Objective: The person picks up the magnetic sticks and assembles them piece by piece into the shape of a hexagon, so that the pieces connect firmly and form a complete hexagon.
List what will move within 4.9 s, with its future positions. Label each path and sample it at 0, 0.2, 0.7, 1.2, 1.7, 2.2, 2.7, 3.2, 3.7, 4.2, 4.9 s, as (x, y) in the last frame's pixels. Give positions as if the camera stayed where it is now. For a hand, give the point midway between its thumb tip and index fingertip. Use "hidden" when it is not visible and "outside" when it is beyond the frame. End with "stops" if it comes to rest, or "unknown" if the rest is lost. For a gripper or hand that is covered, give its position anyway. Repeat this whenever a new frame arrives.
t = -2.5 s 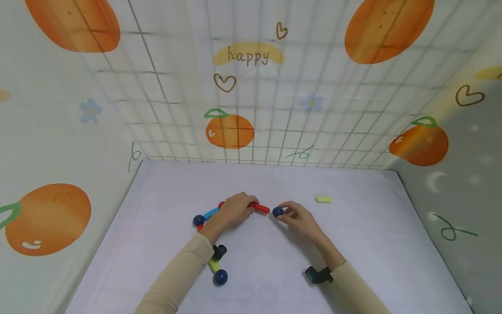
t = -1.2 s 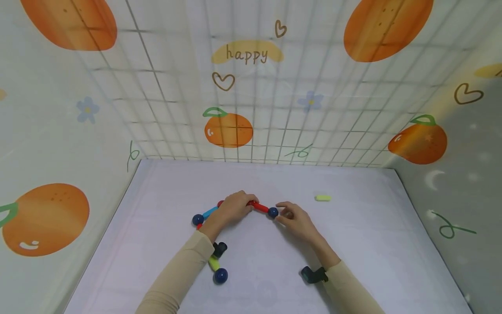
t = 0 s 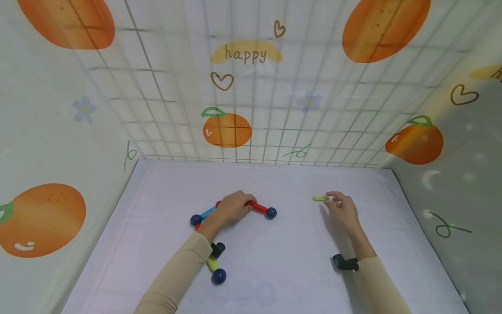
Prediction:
yellow-green magnetic stick: (321, 198) (320, 198) (321, 198) (320, 198) (310, 205) (300, 211) (289, 219) (281, 225) stops
right hand: (324, 197) (324, 195) (321, 197) (320, 197) (310, 204) (299, 212) (288, 219) (280, 226) stops

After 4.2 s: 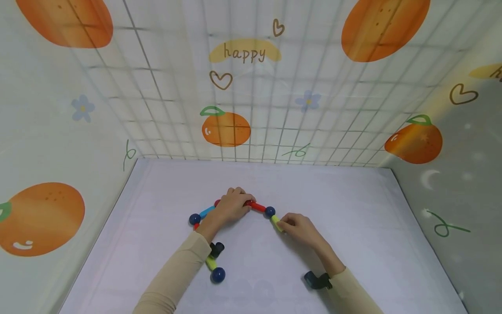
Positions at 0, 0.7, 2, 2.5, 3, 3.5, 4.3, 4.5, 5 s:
dark blue magnetic ball: (270, 212) (270, 212) (274, 212) (288, 208) (294, 206) (290, 207) (288, 207) (286, 209) (284, 210)
yellow-green magnetic stick: (277, 223) (277, 222) (281, 223) (293, 221) (297, 218) (288, 219) (285, 220) (281, 223) (276, 222)
multicolored chain of magnetic sticks and balls: (207, 212) (207, 212) (212, 208) (229, 197) (237, 191) (236, 192) stops
left hand: (252, 204) (226, 225) (224, 266) (240, 248) (250, 237) (245, 235) (245, 235) stops
right hand: (276, 225) (276, 224) (277, 220) (289, 218) (294, 215) (287, 217) (286, 208) (284, 209) (281, 210)

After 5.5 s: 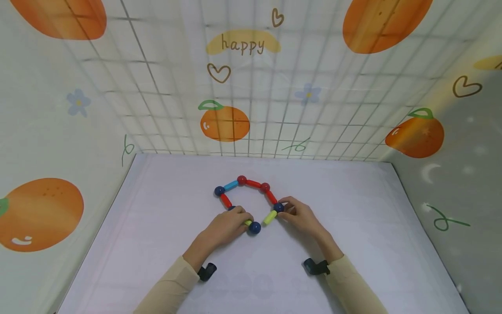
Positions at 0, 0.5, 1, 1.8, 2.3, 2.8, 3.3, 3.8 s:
dark blue magnetic ball: (278, 208) (277, 210) (279, 220) (273, 232) (273, 233) (273, 233) (272, 235) (271, 237)
yellow-green magnetic stick: (270, 217) (268, 218) (267, 226) (260, 235) stops
multicolored chain of magnetic sticks and balls: (231, 186) (231, 186) (240, 185) (247, 187) (247, 186) (248, 186) (254, 190) (255, 192)
left hand: (249, 226) (250, 225) (249, 228) (240, 221) (236, 201) (235, 199) (233, 202) (232, 204)
right hand: (276, 208) (275, 210) (277, 221) (275, 226) (272, 202) (269, 201) (275, 205) (275, 208)

